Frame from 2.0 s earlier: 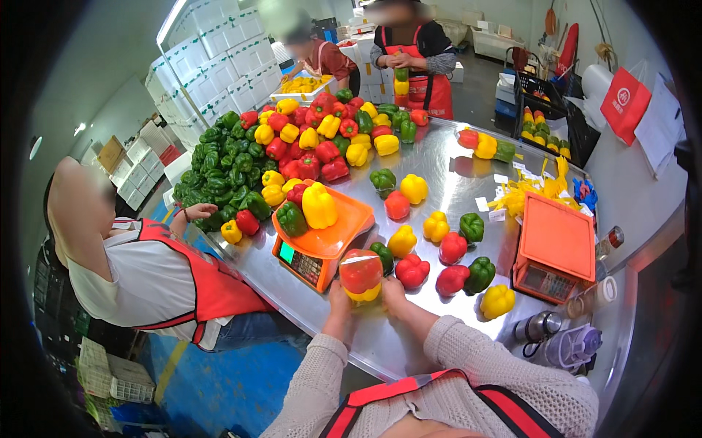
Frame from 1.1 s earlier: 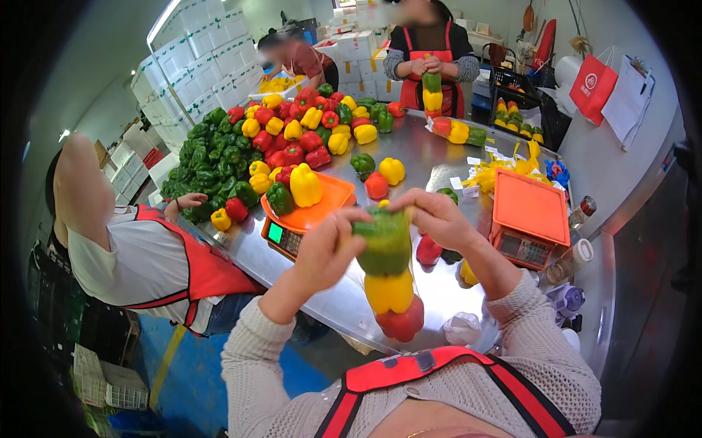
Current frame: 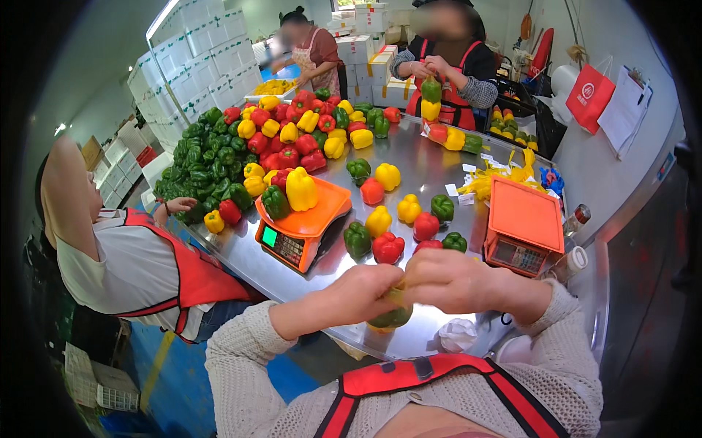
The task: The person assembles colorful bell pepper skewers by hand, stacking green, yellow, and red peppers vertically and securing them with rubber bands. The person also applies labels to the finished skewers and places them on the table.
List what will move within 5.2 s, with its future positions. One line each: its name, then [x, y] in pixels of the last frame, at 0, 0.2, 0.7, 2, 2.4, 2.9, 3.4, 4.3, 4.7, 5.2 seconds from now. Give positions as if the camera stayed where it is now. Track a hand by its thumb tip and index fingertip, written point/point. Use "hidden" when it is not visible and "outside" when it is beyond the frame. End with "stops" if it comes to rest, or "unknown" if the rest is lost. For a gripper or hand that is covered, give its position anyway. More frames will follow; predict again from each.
net sleeve of green, yellow and red peppers: [389, 311] [392, 308] [375, 299] [373, 321] [370, 321] [374, 316] [378, 321] [396, 287] stops
left hand: [395, 303]/[397, 282] [404, 284]/[404, 274] [385, 280]/[380, 234] [352, 101]/[336, 87] [346, 97]/[330, 87] [408, 231]/[404, 217] [399, 319]/[402, 289] [389, 285]/[398, 248] [383, 139]/[374, 127] [415, 295]/[426, 239]
right hand: [422, 291]/[416, 288] [395, 312]/[379, 270] [419, 219]/[408, 224] [425, 265]/[418, 268] [423, 266]/[416, 268] [426, 265]/[422, 268] [431, 253]/[424, 257] [426, 241]/[418, 253] [431, 240]/[424, 253] [435, 236]/[428, 248]

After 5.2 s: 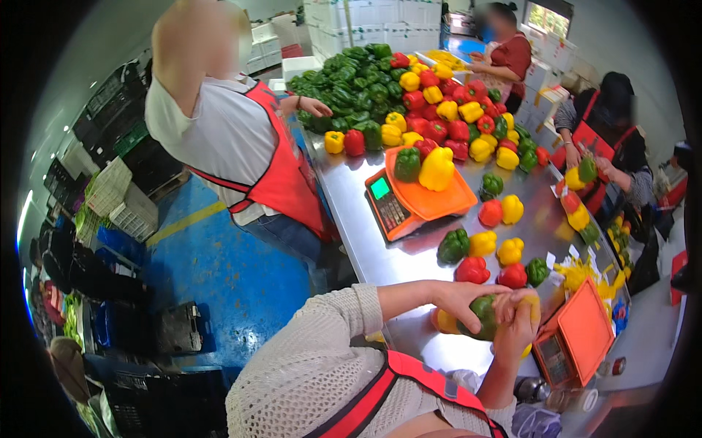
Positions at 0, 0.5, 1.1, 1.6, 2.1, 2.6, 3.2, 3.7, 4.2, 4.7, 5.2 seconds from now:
net sleeve of green, yellow and red peppers: [463, 319] [460, 338] [473, 328] [465, 340] [466, 332] [470, 334] [468, 331] [471, 330] [469, 330] [466, 328] [472, 329]
left hand: [470, 331]/[511, 290] [453, 364]/[489, 311] [460, 355]/[501, 288] [468, 335]/[496, 310] [474, 321]/[483, 313] [481, 319]/[483, 314] [481, 317]/[484, 314] [482, 326]/[484, 317] [488, 316]/[484, 311] [484, 318]/[481, 312] [482, 321]/[480, 316]
right hand: [526, 297]/[514, 303] [545, 299]/[539, 305] [512, 304]/[498, 308] [486, 318]/[492, 314] [512, 310]/[499, 310] [494, 322]/[501, 301] [500, 320]/[496, 303] [495, 321]/[506, 310] [492, 322]/[495, 307] [495, 315]/[500, 303] [499, 313]/[500, 308]

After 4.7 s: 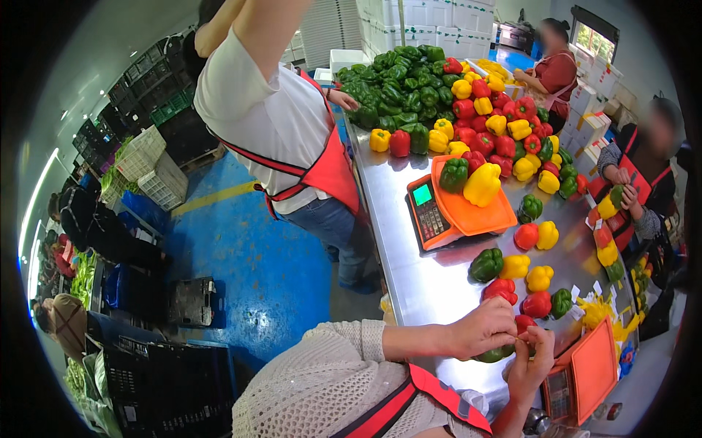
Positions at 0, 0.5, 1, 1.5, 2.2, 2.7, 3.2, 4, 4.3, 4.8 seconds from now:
net sleeve of green, yellow and red peppers: [490, 351] [495, 354] [493, 348] [493, 352] [497, 349] [488, 353] [476, 360] [479, 347] [482, 350] [485, 337]
left hand: [509, 345]/[508, 338] [507, 347]/[506, 342] [509, 334]/[511, 328] [509, 344]/[507, 334] [512, 338]/[508, 332] [501, 348]/[512, 342] [500, 350]/[503, 346] [495, 335]/[498, 333] [504, 336]/[508, 335] [508, 318]/[498, 317]
right hand: [519, 343]/[527, 332] [524, 342]/[526, 337] [518, 334]/[521, 321] [523, 337]/[534, 326] [521, 338]/[525, 337] [532, 326]/[528, 334] [519, 330]/[520, 335] [518, 331]/[521, 332] [518, 328]/[521, 319] [515, 317]/[517, 320]

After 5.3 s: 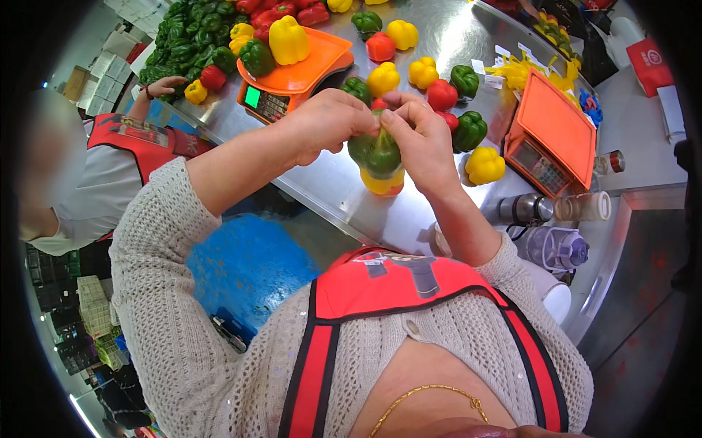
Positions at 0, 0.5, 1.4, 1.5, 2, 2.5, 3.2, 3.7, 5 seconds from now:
net sleeve of green, yellow and red peppers: [380, 164] [376, 166] [376, 170] [376, 170] [381, 174] [383, 174] [384, 176] [381, 180] [422, 166]
left hand: [376, 123]/[371, 131] [369, 125]/[366, 133] [364, 141]/[362, 134] [364, 137]/[362, 129] [368, 134]/[367, 127] [370, 128]/[370, 126] [373, 132]/[371, 126] [381, 138]/[380, 129] [399, 138]/[394, 128]
right hand: [384, 117]/[390, 125] [389, 154]/[370, 135] [379, 135]/[381, 123] [379, 133]/[383, 125] [385, 137]/[386, 133] [381, 129]/[375, 120] [387, 128]/[388, 121] [388, 122]/[395, 116] [408, 114]/[409, 120]

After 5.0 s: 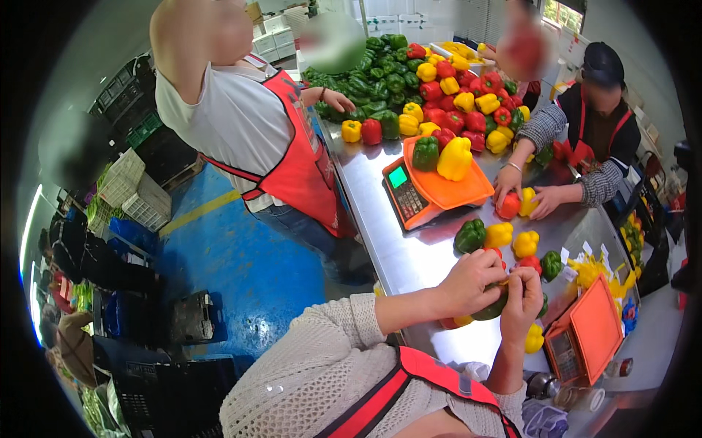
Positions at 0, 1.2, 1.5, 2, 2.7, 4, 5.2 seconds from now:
net sleeve of green, yellow and red peppers: [473, 311] [473, 312] [472, 308] [470, 306] [440, 268] [628, 275] [628, 275]
yellow mesh sleeve with white label: hidden hidden hidden hidden hidden [576, 267] [452, 272]
left hand: [495, 288]/[496, 280] [502, 287]/[501, 281] [501, 284]/[499, 278] [494, 284]/[495, 275] [462, 252]/[463, 229] [456, 304]/[460, 302] [453, 281]/[450, 294]
right hand: [511, 276]/[509, 280] [515, 274]/[517, 279] [516, 270]/[517, 276] [513, 265]/[513, 270] [488, 273]/[493, 253] [565, 257]/[570, 250] [471, 281]/[476, 266]

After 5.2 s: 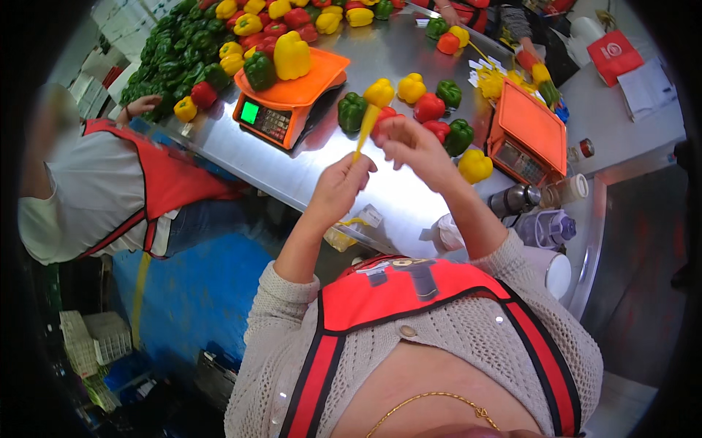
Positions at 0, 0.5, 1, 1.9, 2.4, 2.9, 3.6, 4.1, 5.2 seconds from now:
yellow mesh sleeve with white label: [360, 151] [377, 192] [413, 178] [404, 184] [420, 183] [423, 180] [430, 175] [417, 151] [458, 172]
red bell pepper: [435, 131] [435, 131] [435, 131] [435, 131] [435, 131] [435, 131] [435, 131] [421, 144] [461, 168]
left hand: [366, 158]/[374, 173] [394, 161]/[392, 158] [397, 177]/[399, 176] [398, 170]/[397, 168] [416, 174]/[415, 173] [421, 165]/[418, 166] [421, 165]/[422, 168] [423, 127]/[420, 126] [450, 143]/[447, 152]
right hand: [385, 146]/[380, 131] [400, 154]/[396, 140] [455, 129]/[455, 141] [421, 156]/[413, 154] [448, 160]/[444, 158] [449, 155]/[445, 154] [464, 159]/[467, 163] [432, 154]/[431, 156] [482, 165]/[474, 166]

